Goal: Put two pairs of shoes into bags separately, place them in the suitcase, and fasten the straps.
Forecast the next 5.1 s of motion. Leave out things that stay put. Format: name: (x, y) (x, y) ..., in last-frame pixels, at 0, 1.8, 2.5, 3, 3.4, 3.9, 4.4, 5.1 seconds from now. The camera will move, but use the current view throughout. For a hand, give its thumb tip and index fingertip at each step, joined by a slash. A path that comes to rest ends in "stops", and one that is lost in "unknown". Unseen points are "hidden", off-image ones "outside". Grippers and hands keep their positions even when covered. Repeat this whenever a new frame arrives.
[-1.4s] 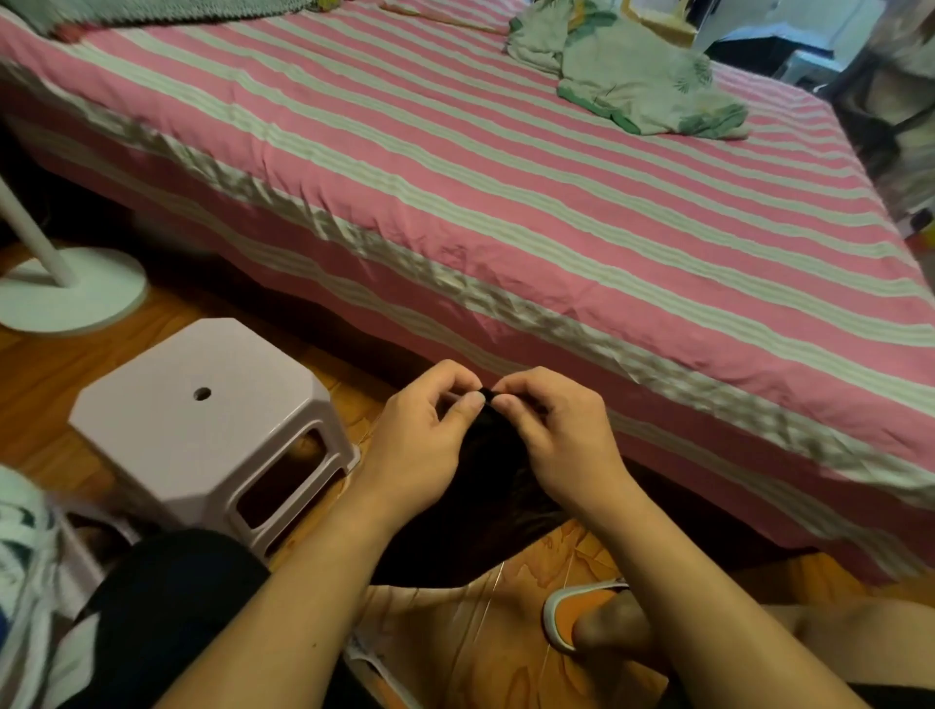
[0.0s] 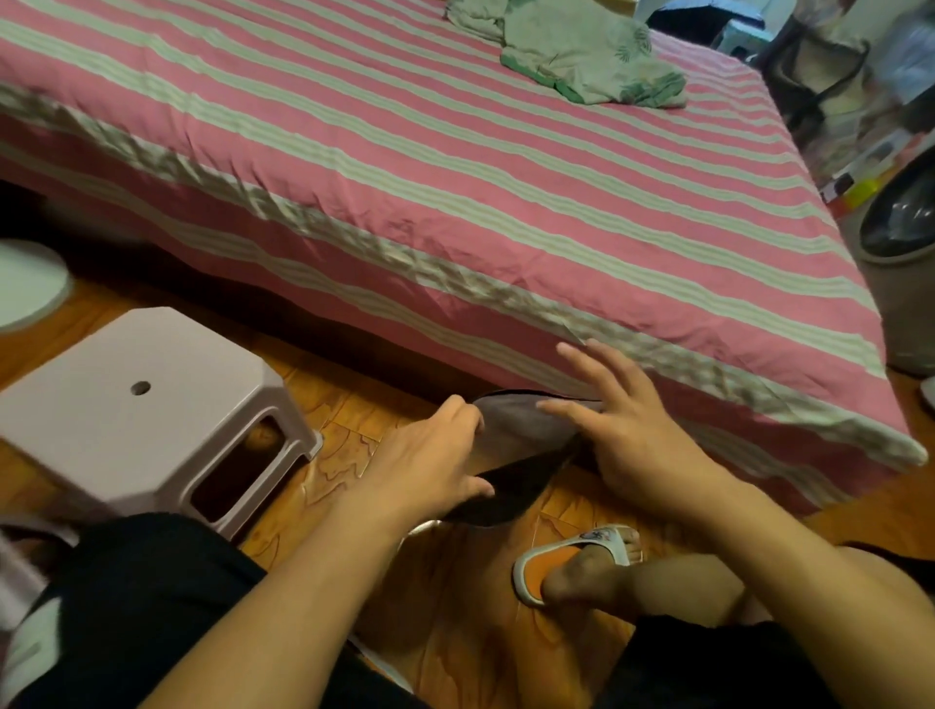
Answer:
black and clear zip bag: (511, 453) (254, 634) (389, 485) (456, 519) (464, 509) (494, 563) (497, 599) outside
white and blue sneaker: hidden outside (506, 393) (566, 471) (504, 470) (500, 550) (493, 600) outside
left hand: (497, 483)/(481, 421) (178, 691)/(167, 621) (353, 535)/(335, 449) (442, 536)/(445, 437) (463, 557)/(469, 441) (485, 595)/(502, 488) (443, 593)/(455, 490) outside
right hand: (600, 429)/(552, 393) outside (570, 362)/(566, 351) (595, 420)/(596, 412) (520, 453)/(523, 439) (511, 513)/(501, 499) (552, 504)/(528, 484) (10, 708)/outside

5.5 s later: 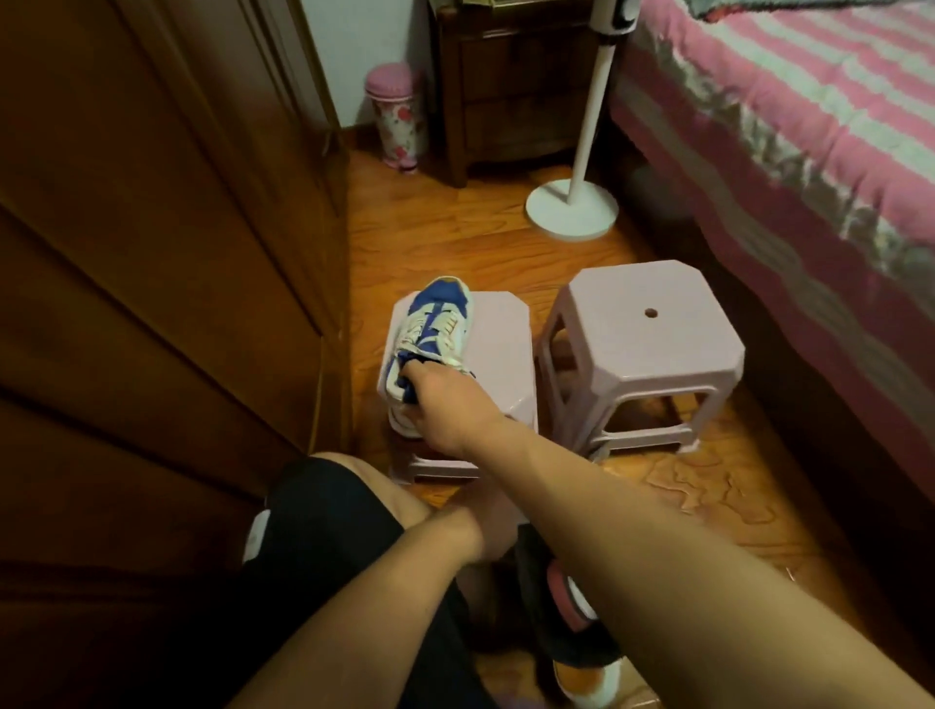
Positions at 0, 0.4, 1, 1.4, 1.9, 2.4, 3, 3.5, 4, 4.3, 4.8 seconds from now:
black and clear zip bag: (599, 571) (601, 563) (824, 613) outside outside outside (896, 707) (888, 692) outside outside outside
white and blue sneaker: (621, 584) (626, 584) (807, 621) outside outside outside outside outside hidden hidden hidden
white and blue sneaker: (428, 344) (678, 368) outside outside outside (827, 574) (797, 617) (802, 592) hidden hidden hidden
right hand: (405, 401)/(409, 376) (722, 448)/(757, 433) outside outside outside outside outside outside outside outside outside

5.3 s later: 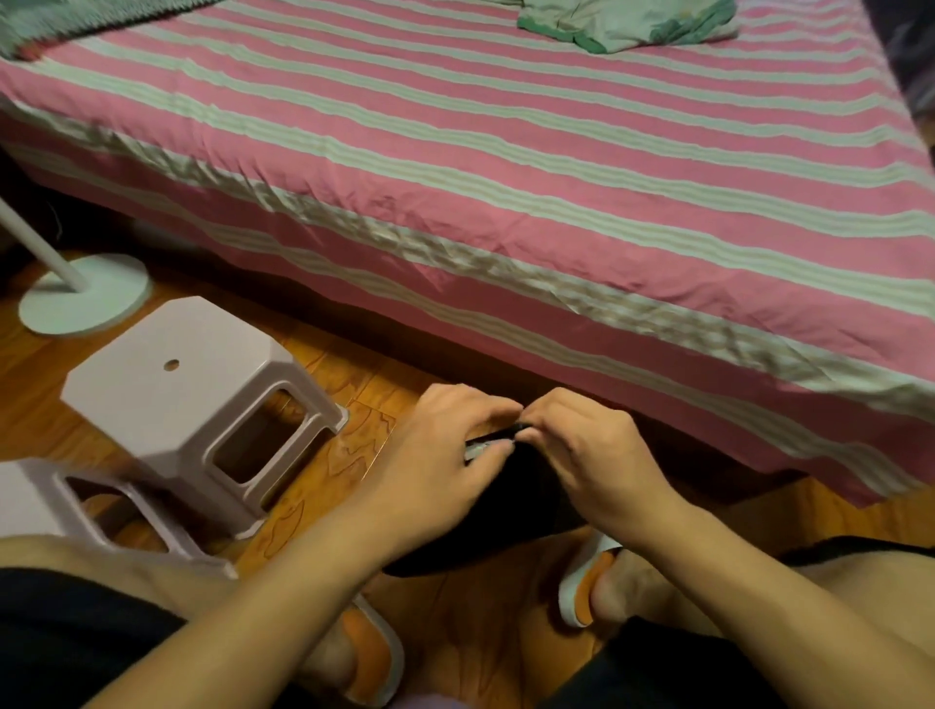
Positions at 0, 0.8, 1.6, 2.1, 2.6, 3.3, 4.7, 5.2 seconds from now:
black and clear zip bag: (504, 509) (490, 468) (546, 432) (652, 582) outside outside outside outside
left hand: (509, 438)/(521, 407) (491, 385)/(492, 389) (475, 448)/(467, 436) (826, 552)/(787, 528) outside outside outside outside
right hand: (523, 421)/(520, 424) (524, 384)/(518, 384) (691, 345)/(683, 344) (910, 544)/(890, 620) outside outside outside outside

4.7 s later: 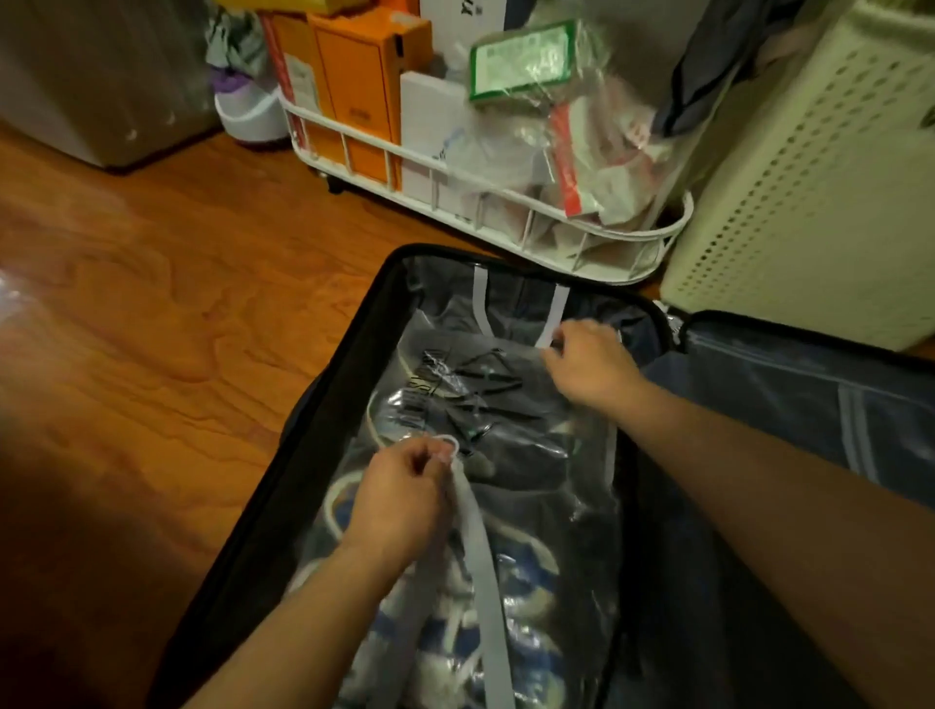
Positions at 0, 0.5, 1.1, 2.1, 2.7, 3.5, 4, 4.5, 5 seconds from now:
gray strap with ring buckle: (467, 519) (448, 502) (442, 503) (432, 514) (433, 511) (469, 521) (462, 507) (486, 508) (513, 518)
gray strap with clasp: (533, 333) (511, 344) (538, 287) (498, 335) (484, 320) (592, 353) (561, 353) (516, 372) (541, 384)
left hand: (445, 445)/(459, 462) (436, 453)/(445, 465) (420, 439)/(436, 446) (423, 455)/(410, 483) (419, 451)/(415, 467) (474, 454)/(470, 485) (466, 440)/(463, 466) (497, 449)/(494, 446) (528, 459)/(506, 461)
right hand: (544, 342)/(559, 344) (531, 341)/(531, 351) (530, 251)/(525, 249) (525, 332)/(520, 328) (505, 324)/(509, 320) (620, 413)/(612, 401) (586, 373)/(554, 390) (511, 433)/(503, 436) (543, 434)/(546, 438)

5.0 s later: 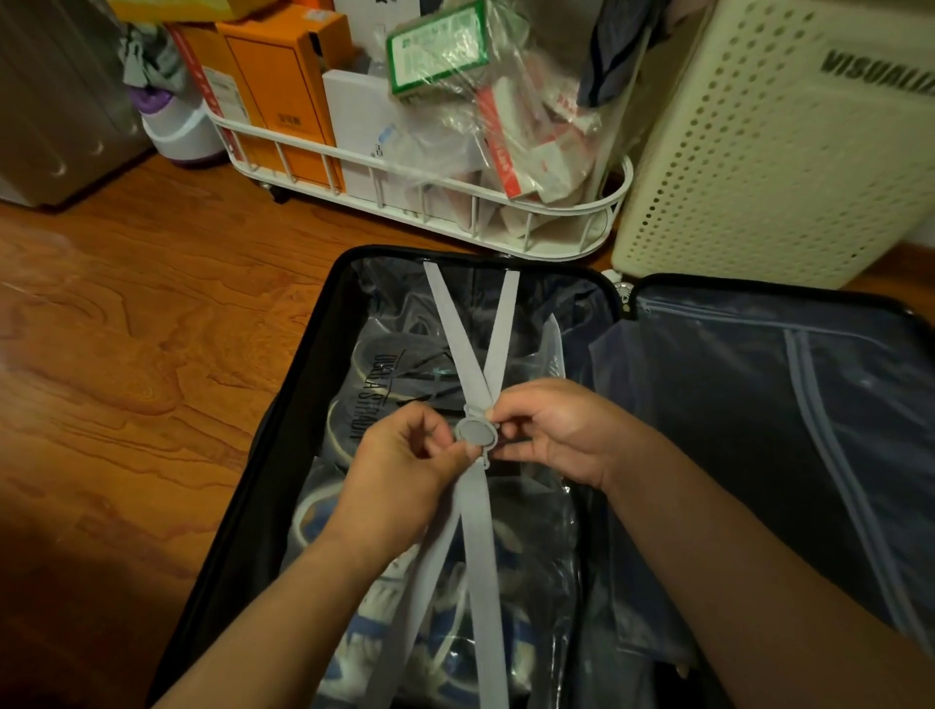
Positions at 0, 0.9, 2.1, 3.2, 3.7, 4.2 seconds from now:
black hard-shell suitcase: (599, 504) (599, 504) (626, 575) (728, 699) (539, 588) (506, 554)
gray strap with ring buckle: (470, 504) (465, 576) (465, 576) (465, 576) hidden hidden
gray strap with clasp: (482, 373) (472, 421) (472, 421) (472, 421) hidden hidden
left hand: (471, 448)/(450, 453) outside outside unknown
right hand: (486, 422)/(485, 426) outside outside unknown

